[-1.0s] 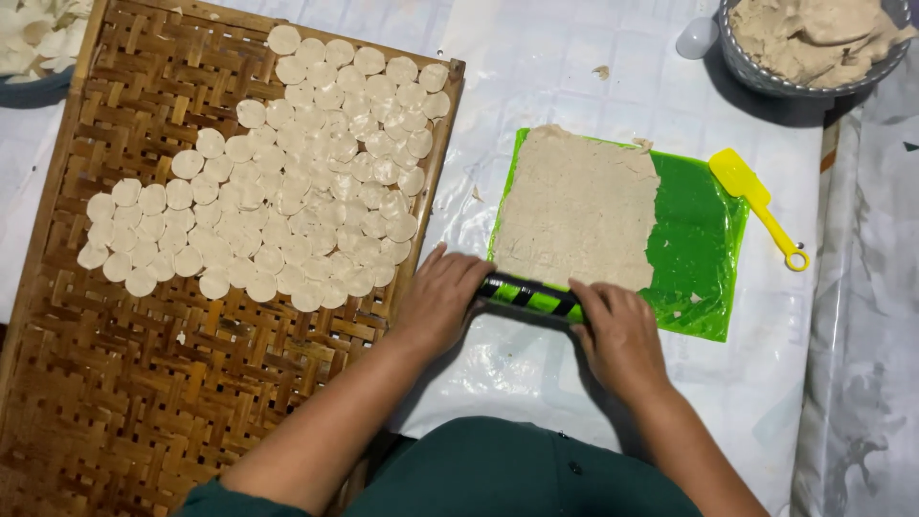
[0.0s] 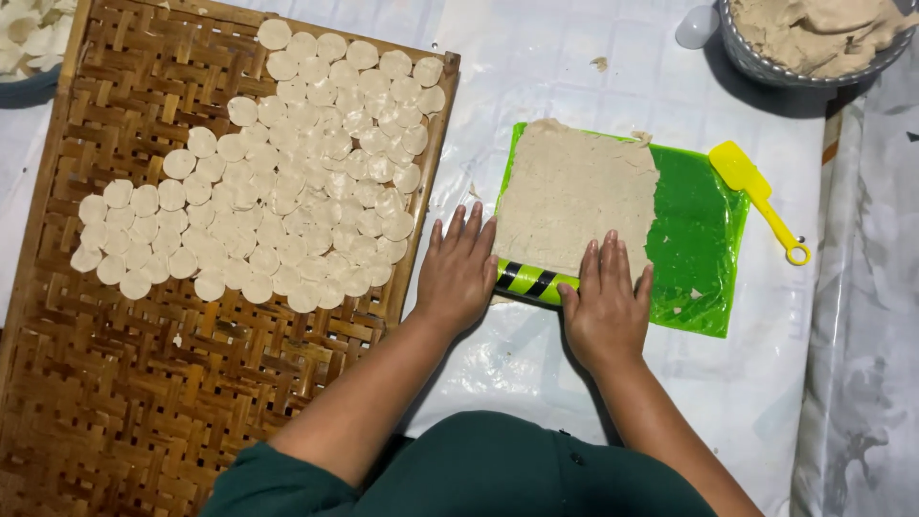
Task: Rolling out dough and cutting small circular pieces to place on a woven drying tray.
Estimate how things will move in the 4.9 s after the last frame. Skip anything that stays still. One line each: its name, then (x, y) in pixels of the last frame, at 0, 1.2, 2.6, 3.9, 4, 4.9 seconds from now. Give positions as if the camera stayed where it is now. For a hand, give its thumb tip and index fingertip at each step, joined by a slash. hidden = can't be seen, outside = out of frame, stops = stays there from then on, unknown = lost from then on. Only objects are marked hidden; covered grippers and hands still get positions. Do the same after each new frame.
green and black striped rolling pin: (528, 283) (549, 244) (525, 253) (568, 180) (572, 174) (571, 120)
left hand: (494, 257)/(490, 218) (519, 237)/(512, 197) (489, 227)/(489, 193) (533, 122)/(518, 97) (536, 109)/(517, 83) (525, 65)/(521, 31)
right hand: (565, 284)/(594, 244) (575, 268)/(607, 218) (561, 245)/(575, 209) (610, 143)/(629, 106) (608, 139)/(633, 102) (607, 67)/(629, 40)

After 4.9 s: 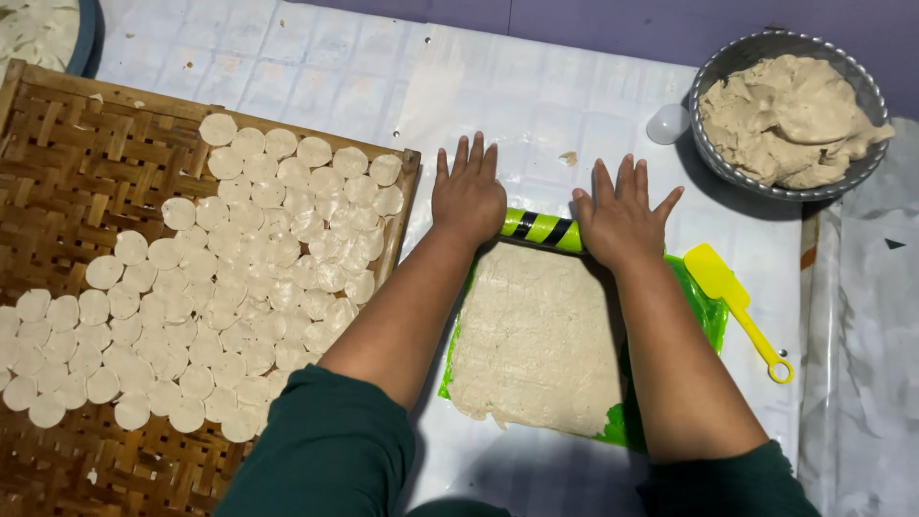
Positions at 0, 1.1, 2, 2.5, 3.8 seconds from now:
green and black striped rolling pin: (543, 230) (555, 162) (539, 167) stops
yellow plastic spatula: (737, 306) (721, 275) (606, 243) (701, 263) (656, 364)
left hand: (494, 182)/(489, 145) (517, 192)/(508, 163) (518, 205)/(521, 196) (514, 210)/(508, 201) (618, 370)/(640, 354)
right hand: (579, 192)/(600, 161) (740, 300)/(744, 282) (614, 254)/(616, 245) (708, 260)/(720, 270) (673, 434)/(672, 383)

